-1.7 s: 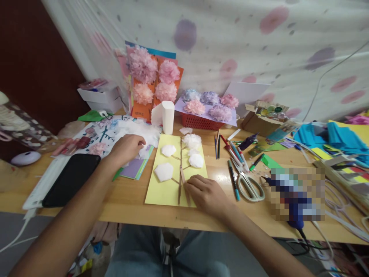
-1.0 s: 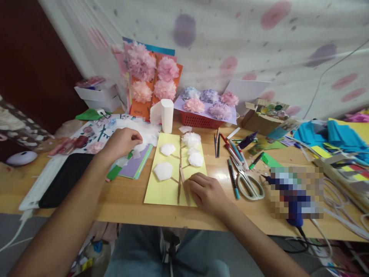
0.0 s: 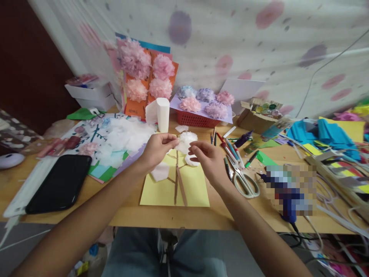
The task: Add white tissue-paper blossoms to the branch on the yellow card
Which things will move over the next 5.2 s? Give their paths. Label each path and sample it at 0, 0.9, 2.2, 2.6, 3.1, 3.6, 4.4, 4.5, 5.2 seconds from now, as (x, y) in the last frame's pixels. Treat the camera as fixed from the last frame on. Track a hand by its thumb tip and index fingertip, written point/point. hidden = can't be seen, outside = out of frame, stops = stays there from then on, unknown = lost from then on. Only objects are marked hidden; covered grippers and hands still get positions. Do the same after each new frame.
wooden craft stick: (182, 188) (182, 188) (182, 188) (182, 188) (182, 188) (182, 188) (182, 188) (181, 181) (204, 149)
small white tissue piece: (182, 145) (184, 152) (184, 155) (182, 153) (183, 154) (184, 151) (183, 152) (184, 153) (188, 154)
left hand: (182, 141)/(179, 143) (188, 151)/(182, 153) (187, 157)/(185, 150) (185, 154)/(184, 153) (186, 153)/(185, 150) (185, 149)/(185, 151) (184, 154)/(183, 155) (185, 154)/(184, 155) (187, 153)/(187, 155)
right hand: (191, 147)/(189, 148) (186, 153)/(188, 152) (185, 154)/(185, 155) (185, 156)/(184, 156) (188, 154)/(184, 154) (186, 152)/(185, 155) (184, 191)/(181, 190) (184, 193)/(184, 193) (206, 147)/(206, 151)

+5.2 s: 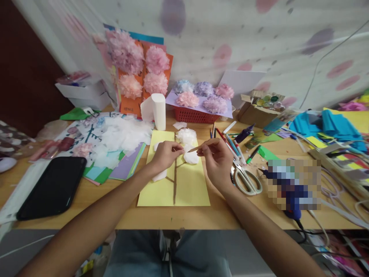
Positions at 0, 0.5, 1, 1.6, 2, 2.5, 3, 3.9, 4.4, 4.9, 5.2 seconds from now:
wooden craft stick: (202, 146) (202, 146) (200, 146) (200, 146) (200, 146) (200, 147) (213, 141) (178, 182) stops
blue hot glue gun: (289, 192) (289, 192) (289, 192) (289, 192) (289, 192) (289, 192) (289, 192) (289, 192) (289, 192) (292, 187) (304, 192)
left hand: (185, 151)/(185, 152) (184, 151)/(185, 152) (183, 152)/(184, 154) (184, 152)/(184, 153) (183, 152)/(184, 152) (182, 150)/(183, 150) (168, 135)/(168, 143) (162, 148)/(163, 145) (164, 152)/(164, 146) stops
right hand: (204, 144)/(204, 148) (202, 147)/(202, 150) (199, 147)/(199, 150) (199, 148)/(198, 151) (199, 148)/(198, 150) (201, 148)/(200, 150) (213, 143)/(212, 146) (194, 179)/(187, 178) (289, 208)/(297, 208) (282, 190)/(283, 192) (285, 189)/(283, 191)

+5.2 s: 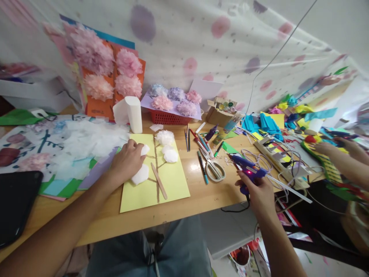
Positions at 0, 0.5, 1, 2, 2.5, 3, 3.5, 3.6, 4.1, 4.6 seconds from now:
blue hot glue gun: (248, 171) (205, 162) (187, 152) (182, 152) (182, 152) (182, 152) (184, 150) (185, 150) (184, 150) (181, 154)
right hand: (239, 171)/(239, 174) (200, 164)/(198, 167) (186, 157)/(186, 162) (182, 155)/(178, 155) unknown

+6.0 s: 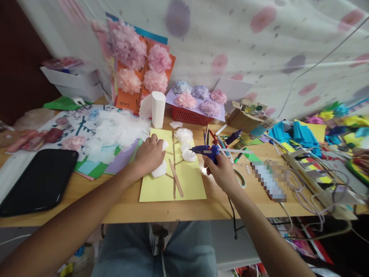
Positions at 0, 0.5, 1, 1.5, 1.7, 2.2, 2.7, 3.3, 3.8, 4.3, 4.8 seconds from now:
wooden craft stick: (176, 178) (176, 178) (176, 178) (176, 178) (176, 178) (176, 178) (176, 178) (176, 178) (176, 178) (175, 171) (191, 154)
blue hot glue gun: (209, 153) (210, 153) (211, 153) (213, 156) (212, 158) (270, 175) (265, 182) stops
small white tissue piece: hidden hidden hidden hidden hidden hidden hidden hidden hidden (147, 134) (159, 129)
left hand: (163, 150)/(161, 146) (163, 151)/(161, 145) (164, 151)/(161, 145) (163, 150)/(161, 146) (163, 150)/(161, 146) (163, 150)/(161, 146) (162, 149)/(161, 144) (158, 142)/(158, 138) (134, 130)/(134, 129) (147, 130)/(148, 130) (160, 127)/(157, 128)
right hand: (205, 156)/(206, 165) (207, 155)/(205, 156) (207, 155)/(206, 159) (209, 157)/(208, 165) (208, 159)/(207, 169) (264, 179)/(257, 179) (260, 184)/(257, 184) (263, 193)/(268, 194) (183, 188)/(185, 185) (182, 179)/(181, 185) (196, 159)/(193, 164)

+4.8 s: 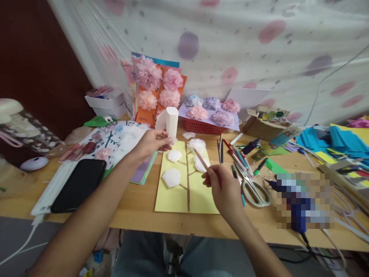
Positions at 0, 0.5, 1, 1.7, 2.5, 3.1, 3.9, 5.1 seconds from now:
wooden craft stick: (204, 165) (203, 150) (209, 149) (211, 150) (212, 150) (208, 151) stops
small white tissue piece: (172, 141) (184, 152) (188, 154) (189, 155) (190, 156) stops
left hand: (174, 139)/(170, 140) (191, 156)/(188, 154) (189, 153)/(185, 153) (189, 152)/(187, 153) (189, 154)/(189, 154) (192, 155)/(187, 155) (191, 154)/(189, 153) (192, 157)/(191, 158)
right hand: (209, 170)/(206, 175) (189, 152)/(190, 155) (190, 156)/(191, 158) (194, 156)/(193, 154) (195, 157)/(192, 156) (191, 154)/(190, 156) (191, 155)/(191, 161) (192, 155)/(192, 159)

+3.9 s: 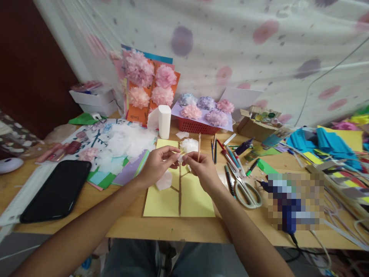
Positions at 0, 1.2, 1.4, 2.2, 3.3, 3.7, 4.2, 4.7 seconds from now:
wooden craft stick: (199, 152) (198, 154) (197, 154) (201, 151) (210, 153) (213, 154) (217, 151) (214, 153)
small white tissue piece: (180, 158) (181, 159) (182, 160) (183, 156) (192, 156) (193, 158) stops
left hand: (182, 155)/(181, 154) (184, 158)/(183, 159) (184, 160)/(183, 161) (186, 156)/(183, 155) (192, 155)/(192, 156) (192, 157)/(193, 157) stops

